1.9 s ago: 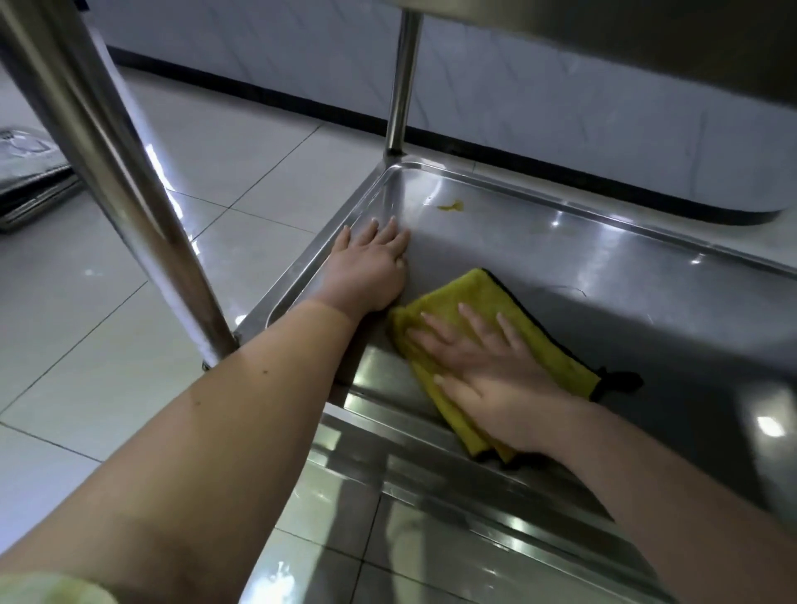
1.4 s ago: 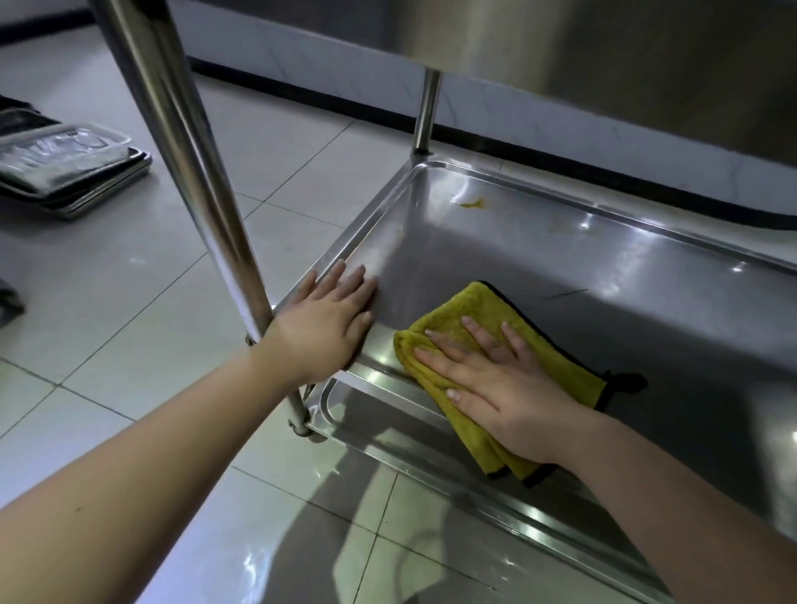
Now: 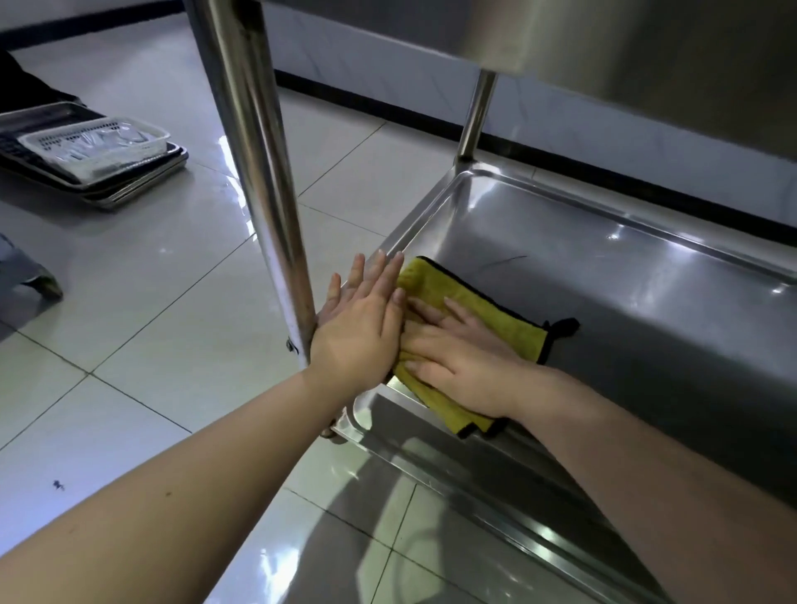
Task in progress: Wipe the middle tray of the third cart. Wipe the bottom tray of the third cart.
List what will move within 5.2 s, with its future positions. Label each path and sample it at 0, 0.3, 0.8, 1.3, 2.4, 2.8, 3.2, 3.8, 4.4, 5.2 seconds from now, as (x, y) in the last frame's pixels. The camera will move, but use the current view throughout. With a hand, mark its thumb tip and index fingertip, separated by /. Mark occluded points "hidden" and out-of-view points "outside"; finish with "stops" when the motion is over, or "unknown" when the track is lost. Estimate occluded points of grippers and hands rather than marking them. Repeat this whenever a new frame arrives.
yellow cloth with black trim: (471, 342) (471, 358) (471, 352) (438, 367) (475, 470) outside outside outside outside outside
left hand: (397, 287)/(401, 253) (416, 303)/(423, 280) (449, 340)/(457, 312) (390, 421)/(389, 355) (437, 489)/(424, 441) outside outside (665, 561)/(688, 536) (650, 525)/(656, 493) (633, 506)/(639, 474)
right hand: (407, 354)/(378, 321) (413, 386)/(399, 336) (425, 422)/(428, 379) (455, 454)/(417, 389) (532, 508)/(504, 489) outside outside outside (789, 579)/(795, 555) (773, 560)/(777, 529)

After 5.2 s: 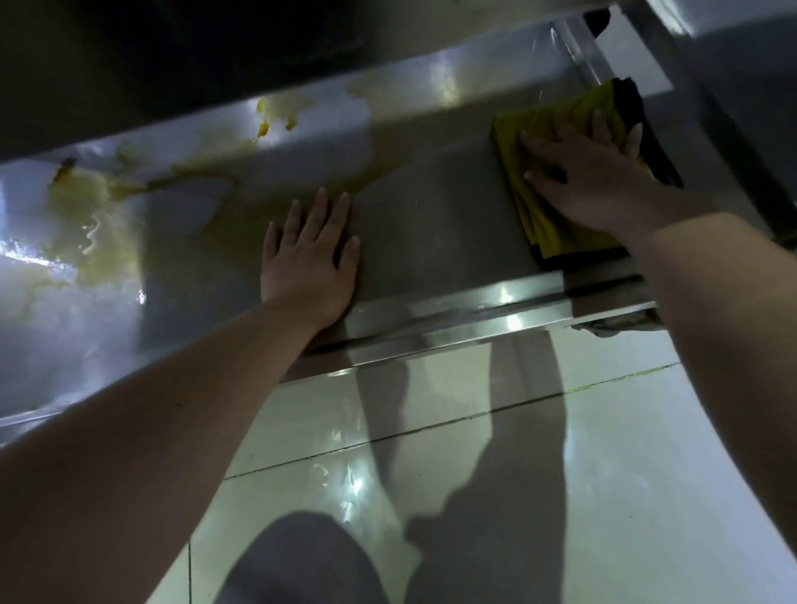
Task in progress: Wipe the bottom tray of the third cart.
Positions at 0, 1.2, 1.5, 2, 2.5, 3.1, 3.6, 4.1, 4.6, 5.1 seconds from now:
yellow cloth with black trim: (579, 171) (388, 200) (507, 165) (416, 188) (502, 195) (550, 210) (381, 256) (342, 272) (307, 279) (273, 219)
left hand: (349, 234)/(340, 189) (329, 232)/(313, 188) (336, 230)/(320, 187) (332, 232)/(318, 188) (339, 231)/(325, 187) (276, 259)/(277, 217) (254, 270)/(253, 227) (239, 269)/(227, 221) (352, 266)/(332, 220) (314, 204)/(304, 161)
right hand: (530, 165)/(526, 125) (347, 206)/(342, 167) (501, 155)/(510, 119) (362, 178)/(371, 141) (457, 195)/(464, 154) (517, 215)/(526, 174) (346, 263)/(348, 221) (303, 277)/(306, 235) (381, 243)/(377, 206) (365, 250)/(362, 207)

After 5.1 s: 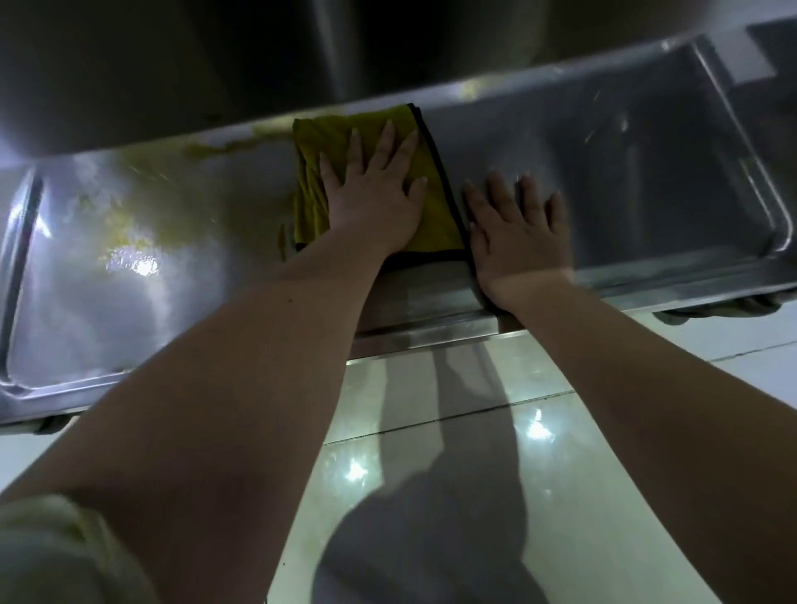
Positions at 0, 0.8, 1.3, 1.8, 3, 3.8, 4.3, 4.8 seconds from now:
yellow cloth with black trim: (371, 187) (341, 177) (301, 195) (376, 249) (148, 311) (39, 342) (232, 205) (100, 240)
left hand: (420, 173)/(409, 127) (391, 168)/(386, 125) (345, 185)/(336, 139) (429, 252)/(429, 198) (203, 294)/(187, 244) (93, 315)/(75, 272) (285, 209)/(283, 164) (157, 222)/(136, 191)
right hand: (474, 222)/(469, 179) (465, 224)/(467, 180) (466, 221)/(471, 174) (465, 224)/(469, 181) (323, 281)/(318, 232) (279, 304)/(266, 258) (293, 307)/(298, 274) (277, 302)/(267, 254)

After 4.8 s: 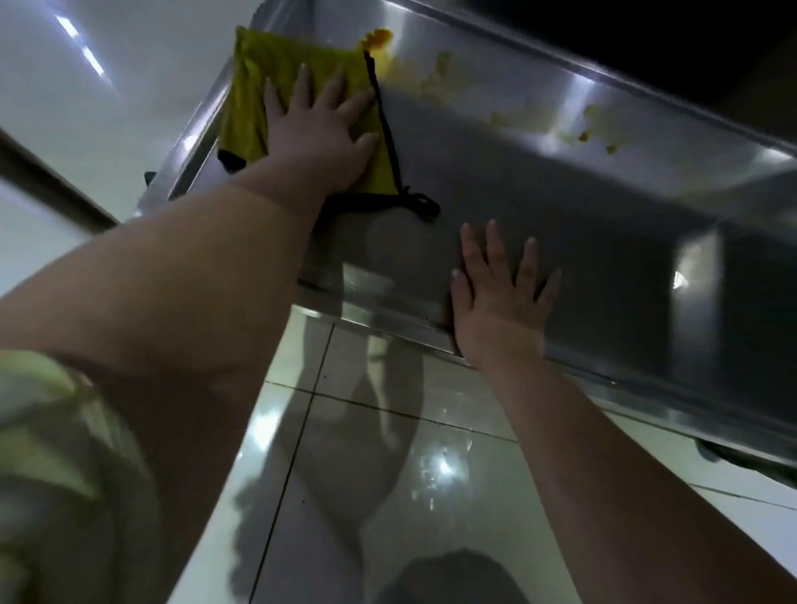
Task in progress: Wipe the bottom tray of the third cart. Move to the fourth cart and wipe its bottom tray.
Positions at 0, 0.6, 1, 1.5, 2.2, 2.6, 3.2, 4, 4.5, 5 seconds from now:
yellow cloth with black trim: (309, 118) (405, 170) (376, 207) (495, 322) (525, 364) hidden hidden hidden hidden hidden
left hand: (376, 136)/(363, 94) (460, 196)/(468, 151) (442, 228)/(443, 179) (536, 363)/(552, 311) (487, 324)/(486, 271) unknown
right hand: (459, 270)/(471, 223) (517, 266)/(548, 234) (502, 272)/(514, 231) (535, 277)/(543, 240) (585, 328)/(563, 290) unknown

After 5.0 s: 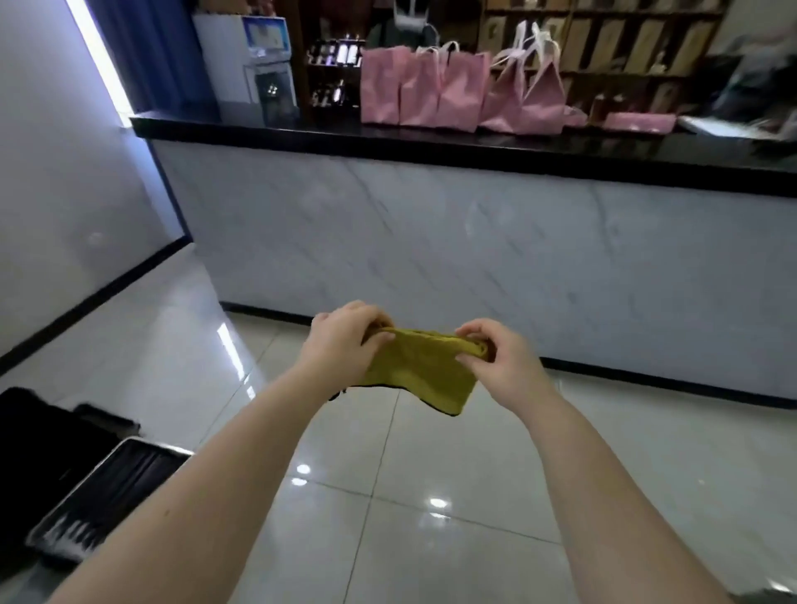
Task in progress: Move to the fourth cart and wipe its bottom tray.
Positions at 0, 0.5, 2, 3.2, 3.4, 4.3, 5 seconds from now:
yellow cloth with black trim: (417, 366) (583, 245) outside outside outside outside outside
left hand: (387, 328)/(389, 327) (567, 212)/(568, 214) outside outside outside outside outside
right hand: (456, 356)/(455, 336) (616, 239)/(615, 231) outside outside outside outside outside

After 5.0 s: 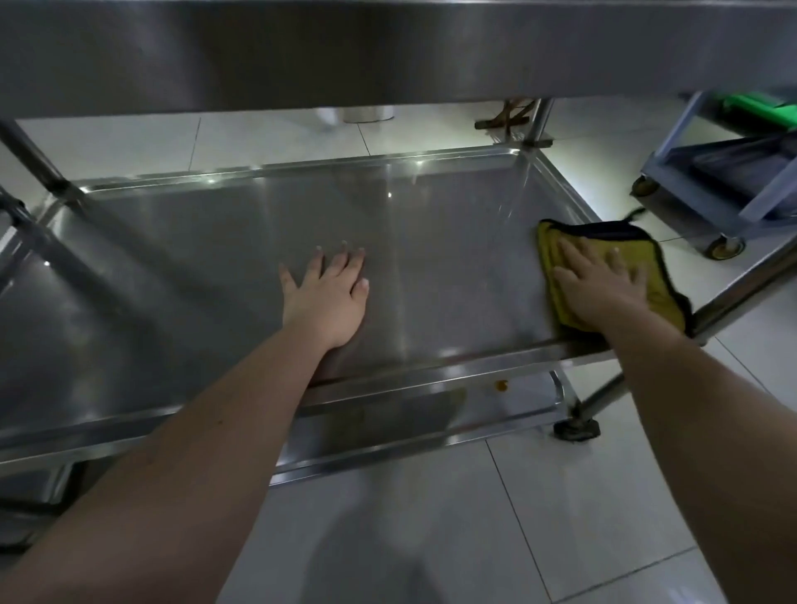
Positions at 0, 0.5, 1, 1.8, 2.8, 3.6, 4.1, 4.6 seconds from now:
yellow cloth with black trim: (608, 276) (503, 292) (428, 306) (281, 323) (250, 325) (54, 362) (282, 281) (34, 403)
left hand: (362, 273)/(360, 245) (357, 277)/(356, 249) (353, 279)/(356, 251) (176, 294)/(186, 267) (134, 288)/(157, 264) outside outside outside
right hand: (555, 267)/(561, 240) (461, 293)/(461, 258) (374, 306)/(377, 268) (210, 329)/(231, 287) (183, 332)/(200, 292) outside (226, 285)/(243, 254) outside

